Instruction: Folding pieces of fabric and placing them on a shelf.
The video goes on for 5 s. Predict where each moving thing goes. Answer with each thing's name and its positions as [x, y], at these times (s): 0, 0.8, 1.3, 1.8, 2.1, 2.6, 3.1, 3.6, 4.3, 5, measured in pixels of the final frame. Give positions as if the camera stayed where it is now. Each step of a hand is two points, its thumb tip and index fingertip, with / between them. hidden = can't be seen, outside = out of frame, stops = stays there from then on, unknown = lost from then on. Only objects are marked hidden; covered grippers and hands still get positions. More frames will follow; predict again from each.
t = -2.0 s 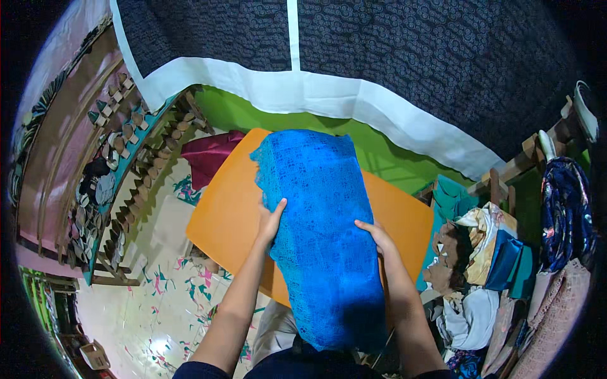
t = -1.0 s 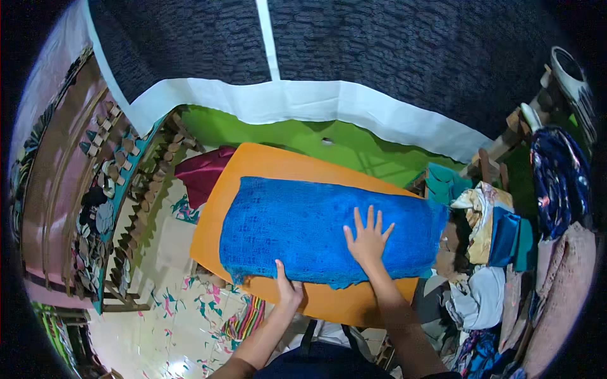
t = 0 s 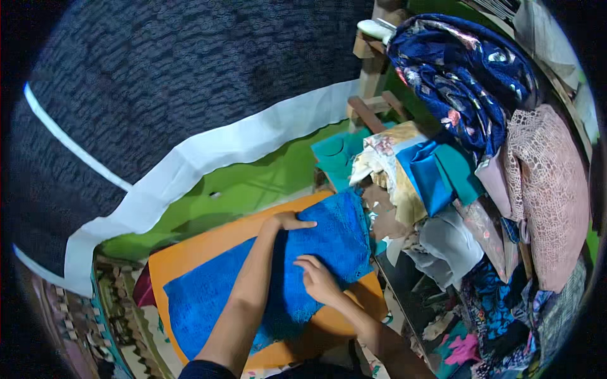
blue lace fabric: [280, 273] [271, 286] [256, 291] [262, 293] [261, 294] [253, 288] [250, 287] [263, 283] [325, 303] outside
left hand: [317, 225]/[300, 213] [304, 236]/[296, 225] [295, 241]/[302, 220] [297, 240]/[294, 226] [298, 239]/[294, 224] [287, 223]/[284, 228] [225, 216]/[232, 226] [225, 247]/[235, 254] [279, 259]/[299, 259] outside/[421, 378]
right hand: [307, 271]/[300, 258] [310, 253]/[307, 242] [308, 249]/[305, 247] [343, 285]/[351, 268] [338, 288]/[354, 282] [318, 281]/[324, 273] [302, 218]/[306, 217] [283, 308]/[298, 288] [354, 328]/[353, 309] outside

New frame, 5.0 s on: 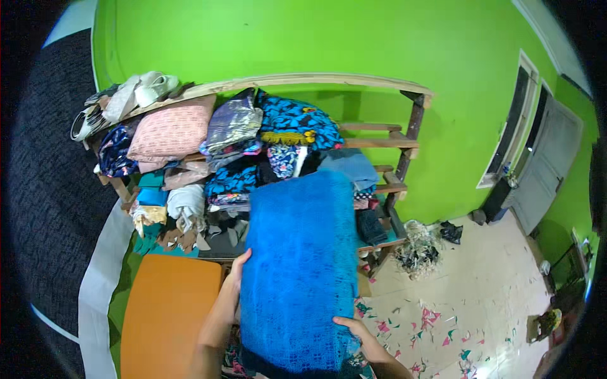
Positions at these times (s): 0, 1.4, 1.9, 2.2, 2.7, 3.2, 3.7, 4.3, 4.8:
blue lace fabric: [299, 270] [373, 155] [363, 157] [366, 151] [376, 138] [373, 140] [373, 140] [373, 140] hidden
left hand: [249, 248]/[263, 251] [329, 100]/[334, 103] [349, 106]/[337, 102] [350, 129]/[341, 121] [370, 182]/[372, 155] [367, 188]/[365, 164] [300, 271]/[288, 257] [202, 353]/[186, 353] outside
right hand: [333, 319]/[336, 304] [403, 135]/[396, 133] [403, 134]/[396, 131] [411, 131]/[399, 134] [397, 176]/[400, 156] [379, 191]/[383, 175] [305, 272]/[295, 255] [204, 352]/[188, 341] outside

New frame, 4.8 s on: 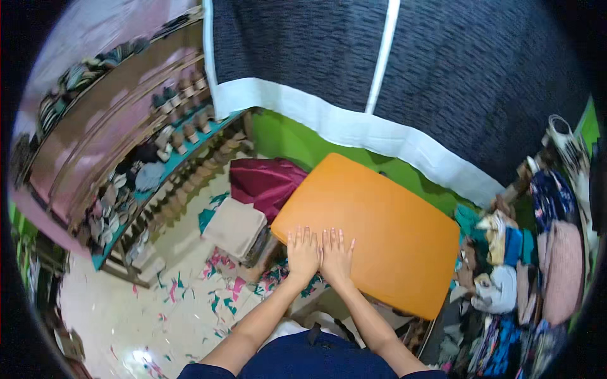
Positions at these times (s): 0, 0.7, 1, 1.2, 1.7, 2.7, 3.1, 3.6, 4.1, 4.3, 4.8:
multicolored striped fabric: [265, 319] [265, 319] [265, 319] [265, 319] [261, 322] [224, 311] [267, 250] [354, 244] [363, 252] [370, 248] [426, 182]
left hand: [319, 248]/[313, 232] [287, 283]/[279, 273] [277, 308]/[267, 295] [264, 324]/[255, 314] [258, 340]/[254, 338] [220, 315]/[196, 299] [234, 281]/[223, 265] [344, 254]/[328, 237] [347, 237]/[327, 225] [361, 225]/[349, 215] [411, 156]/[401, 144]
right hand: [321, 248]/[328, 232] [292, 286]/[285, 271] [282, 310]/[274, 297] [274, 321]/[266, 311] [274, 331]/[271, 330] [215, 299]/[214, 297] [291, 226]/[289, 220] [411, 216]/[411, 209] [398, 254]/[396, 258] [393, 245]/[394, 249] [459, 183]/[447, 177]

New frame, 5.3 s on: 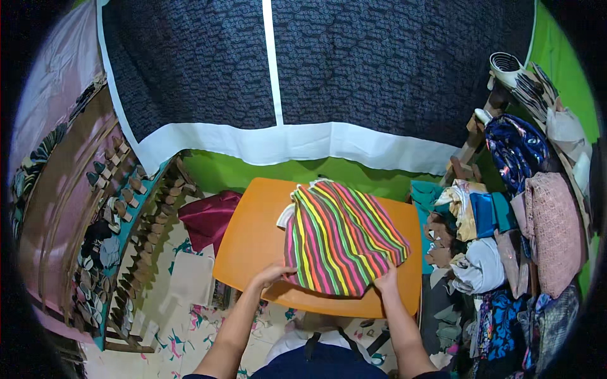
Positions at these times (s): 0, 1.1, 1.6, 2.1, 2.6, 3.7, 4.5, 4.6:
multicolored striped fabric: [341, 239] [330, 277] [300, 372] outside outside [322, 314] [330, 253] [325, 250]
left hand: [297, 267]/[300, 267] [284, 303]/[289, 290] outside/[246, 364] outside outside [270, 276]/[268, 256] [301, 205]/[303, 201] [302, 189]/[304, 190]
right hand: [388, 256]/[378, 253] [381, 294]/[370, 289] [383, 376]/[376, 362] outside outside/[457, 368] [370, 303]/[371, 281] [369, 219]/[361, 211] [364, 209]/[359, 204]

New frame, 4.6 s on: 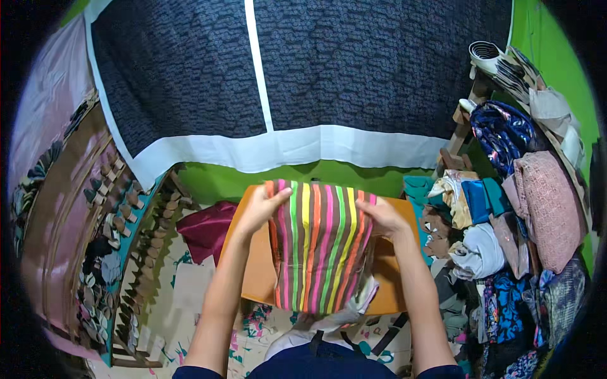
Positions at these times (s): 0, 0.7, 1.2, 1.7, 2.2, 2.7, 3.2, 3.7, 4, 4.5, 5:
multicolored striped fabric: [319, 246] [315, 242] [304, 281] [324, 358] outside [306, 338] [319, 220] [325, 232] [326, 230] [326, 240] [323, 241]
left hand: [290, 188]/[292, 190] [285, 182]/[288, 183] [255, 248]/[263, 244] [224, 341]/[232, 331] [225, 362]/[227, 355] [229, 267]/[230, 254] [266, 144]/[268, 136] [295, 189]/[284, 181] [314, 262]/[312, 248] [311, 277]/[307, 263] [310, 276]/[307, 261]
right hand: [353, 204]/[348, 199] [344, 215]/[348, 213] [335, 209]/[336, 191] [400, 295]/[395, 286] [406, 345]/[399, 315] [386, 278]/[375, 263] [354, 152]/[350, 146] [339, 178]/[341, 171] [327, 277]/[324, 255] [329, 293]/[322, 277] [364, 255]/[355, 254]

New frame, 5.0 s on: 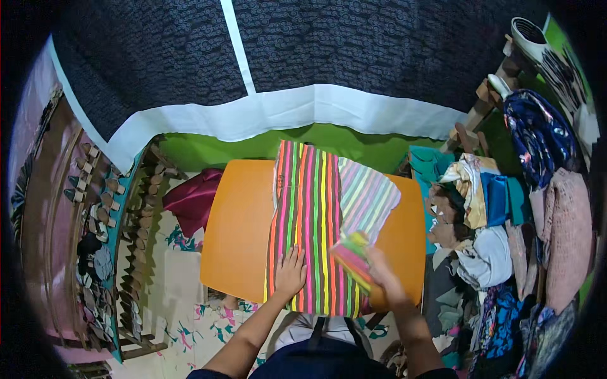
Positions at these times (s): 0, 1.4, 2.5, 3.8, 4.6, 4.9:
multicolored striped fabric: [321, 229] [326, 236] outside [322, 236] [325, 240] [322, 242]
left hand: [306, 267]/[302, 250] [292, 238]/[292, 233] outside/[259, 378] [288, 174]/[276, 158] [294, 240]/[278, 231] [290, 235]/[289, 237]
right hand: [367, 250]/[356, 246] [360, 242]/[363, 238] [374, 372]/[374, 371] [362, 176]/[369, 163] [355, 242]/[372, 232] [353, 240]/[358, 239]

